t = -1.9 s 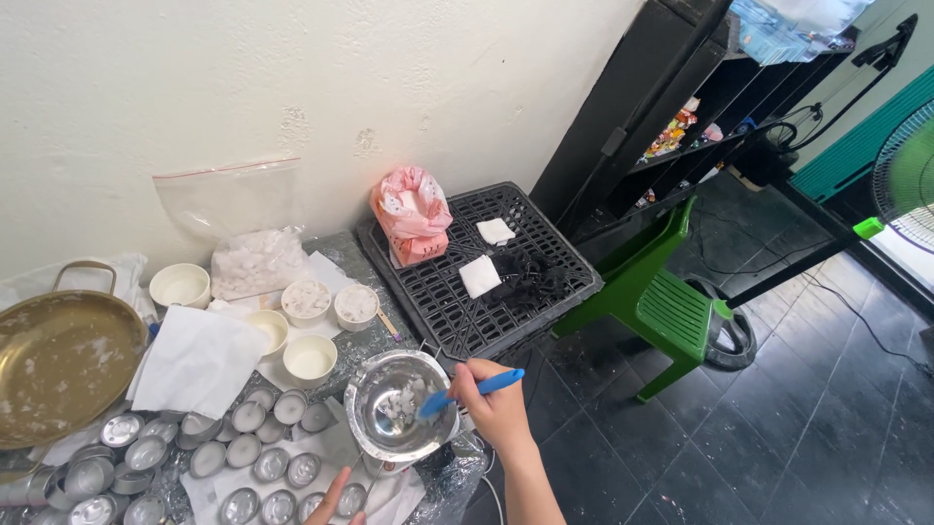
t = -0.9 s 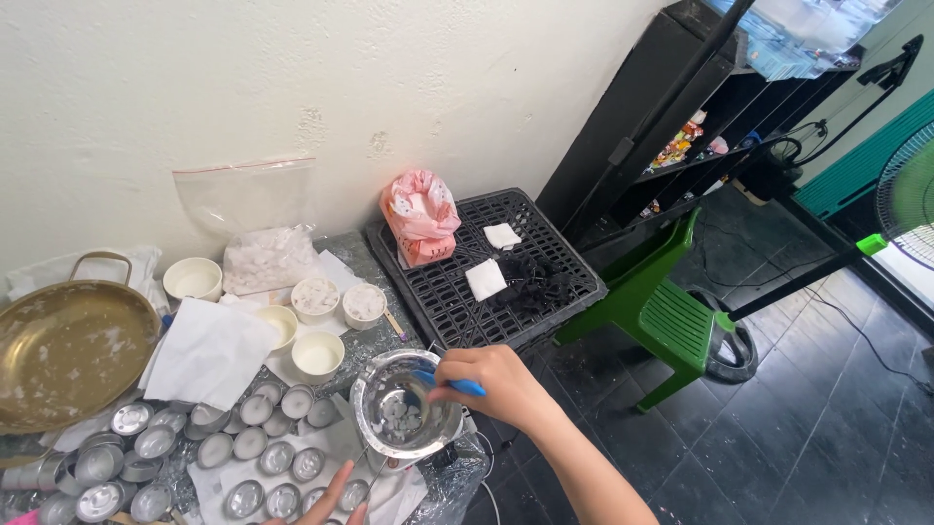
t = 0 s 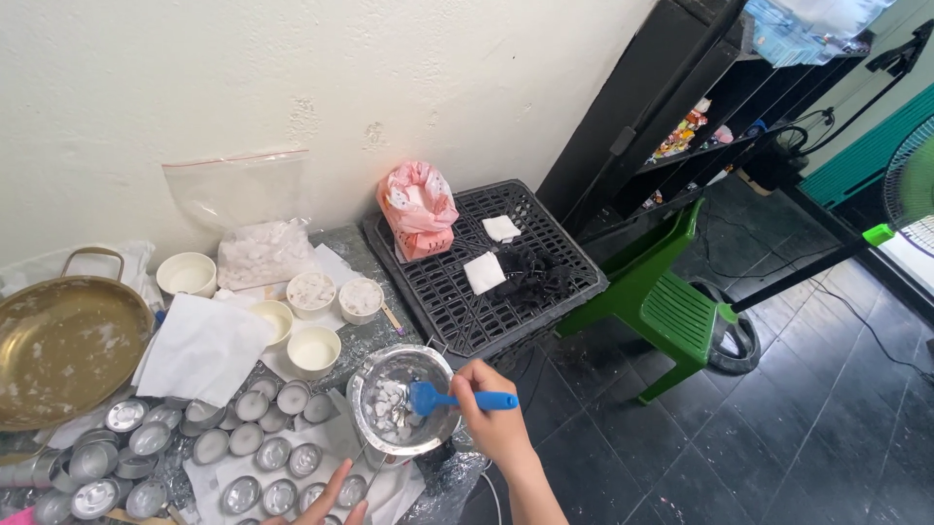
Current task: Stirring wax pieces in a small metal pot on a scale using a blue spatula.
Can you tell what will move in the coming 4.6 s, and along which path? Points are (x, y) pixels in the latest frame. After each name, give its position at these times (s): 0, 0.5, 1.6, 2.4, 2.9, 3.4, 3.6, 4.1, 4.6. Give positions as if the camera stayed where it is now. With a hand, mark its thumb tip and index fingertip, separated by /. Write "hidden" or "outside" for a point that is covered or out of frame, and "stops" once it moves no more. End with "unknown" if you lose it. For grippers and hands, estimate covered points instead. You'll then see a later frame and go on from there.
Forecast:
blue spatula: (461, 400) (415, 381) (407, 387) (418, 392) (410, 394) (412, 358) (414, 360) (433, 386) (424, 389)
right hand: (455, 377)/(457, 390) (399, 354)/(414, 370) (384, 368)/(399, 374) (399, 371)/(415, 379) (390, 373)/(408, 382) (398, 325)/(406, 341) (402, 325)/(410, 343) (420, 354)/(427, 376) (409, 361)/(421, 376)

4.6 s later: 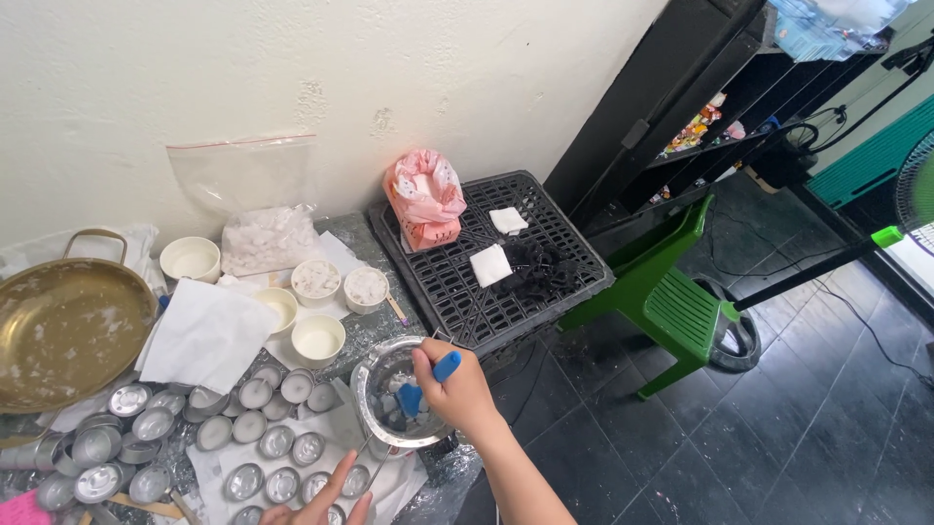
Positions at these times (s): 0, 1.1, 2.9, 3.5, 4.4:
blue spatula: (429, 382) (462, 371) (470, 373) (474, 381) (449, 378)
left hand: (352, 507)/(342, 453) (356, 503)/(342, 453) (359, 501)/(342, 450) (358, 489)/(351, 453) (373, 501)/(354, 453)
right hand: (415, 353)/(426, 368) (440, 358)/(456, 359) (448, 363)/(468, 370) (451, 365)/(472, 376) (431, 369)/(443, 374)

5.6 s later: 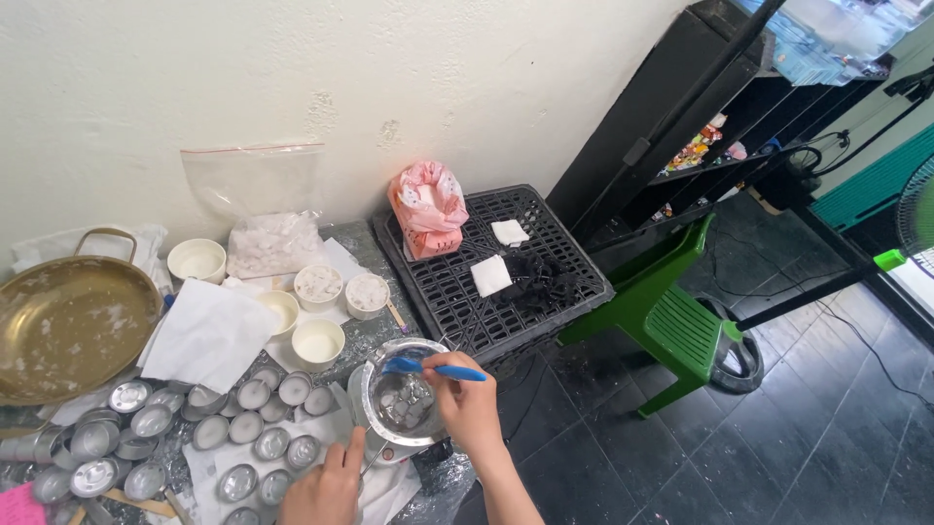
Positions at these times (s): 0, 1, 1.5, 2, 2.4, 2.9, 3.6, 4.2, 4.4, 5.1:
blue spatula: (435, 369) (424, 365) (454, 375) (450, 391) (437, 364) (464, 397) (468, 406) (459, 388) (464, 384) (441, 414)
left hand: (344, 477)/(356, 427) (377, 459)/(357, 429) (386, 460)/(365, 429) (389, 460)/(367, 431) stops
right hand: (431, 371)/(426, 367) (427, 371)/(421, 362) (449, 374)/(452, 370) (436, 389)/(435, 392) (430, 359)/(425, 362) (465, 393)/(466, 383) (464, 394)/(464, 401) (459, 381)/(461, 386) (462, 387)/(467, 375) (444, 413)/(456, 409)

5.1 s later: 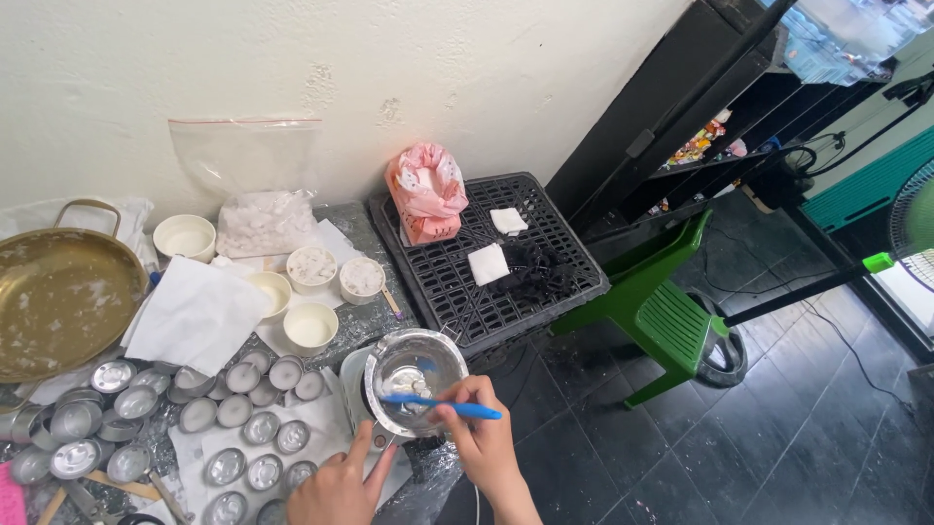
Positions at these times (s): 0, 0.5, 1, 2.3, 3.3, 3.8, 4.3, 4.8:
blue spatula: (441, 404) (476, 392) (452, 396) (477, 376) (449, 386) (476, 377) (465, 393) (447, 392)
right hand: (444, 403)/(457, 399) (479, 385)/(481, 384) (468, 387)/(472, 388) (477, 371)/(478, 372) (466, 380)/(466, 380) (478, 374)/(479, 375) (473, 377)/(472, 382) (461, 382)/(461, 385)

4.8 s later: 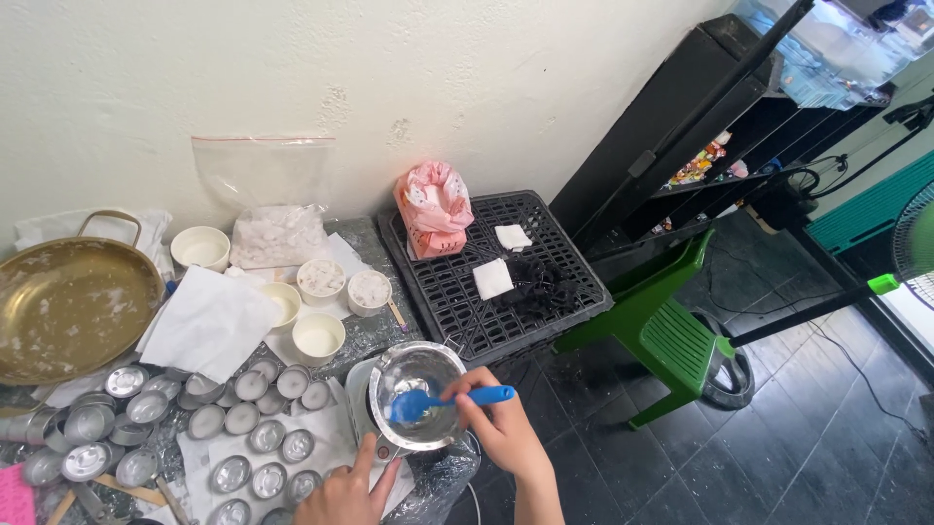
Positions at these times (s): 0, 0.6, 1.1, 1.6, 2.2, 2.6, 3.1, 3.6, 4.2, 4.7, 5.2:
blue spatula: (452, 401) (450, 401) (453, 384) (471, 372) (473, 373) (451, 394) (459, 376) (472, 377) (472, 375) (450, 387) (463, 376)
right hand: (467, 391)/(467, 394) (462, 386)/(460, 392) (461, 376)/(459, 382) (472, 362)/(466, 370) (477, 363)/(472, 370) (463, 373)/(460, 381) (465, 368)/(461, 372) (473, 361)/(468, 369) (474, 357)/(470, 366) (456, 373)/(456, 376) (455, 373)/(465, 367)

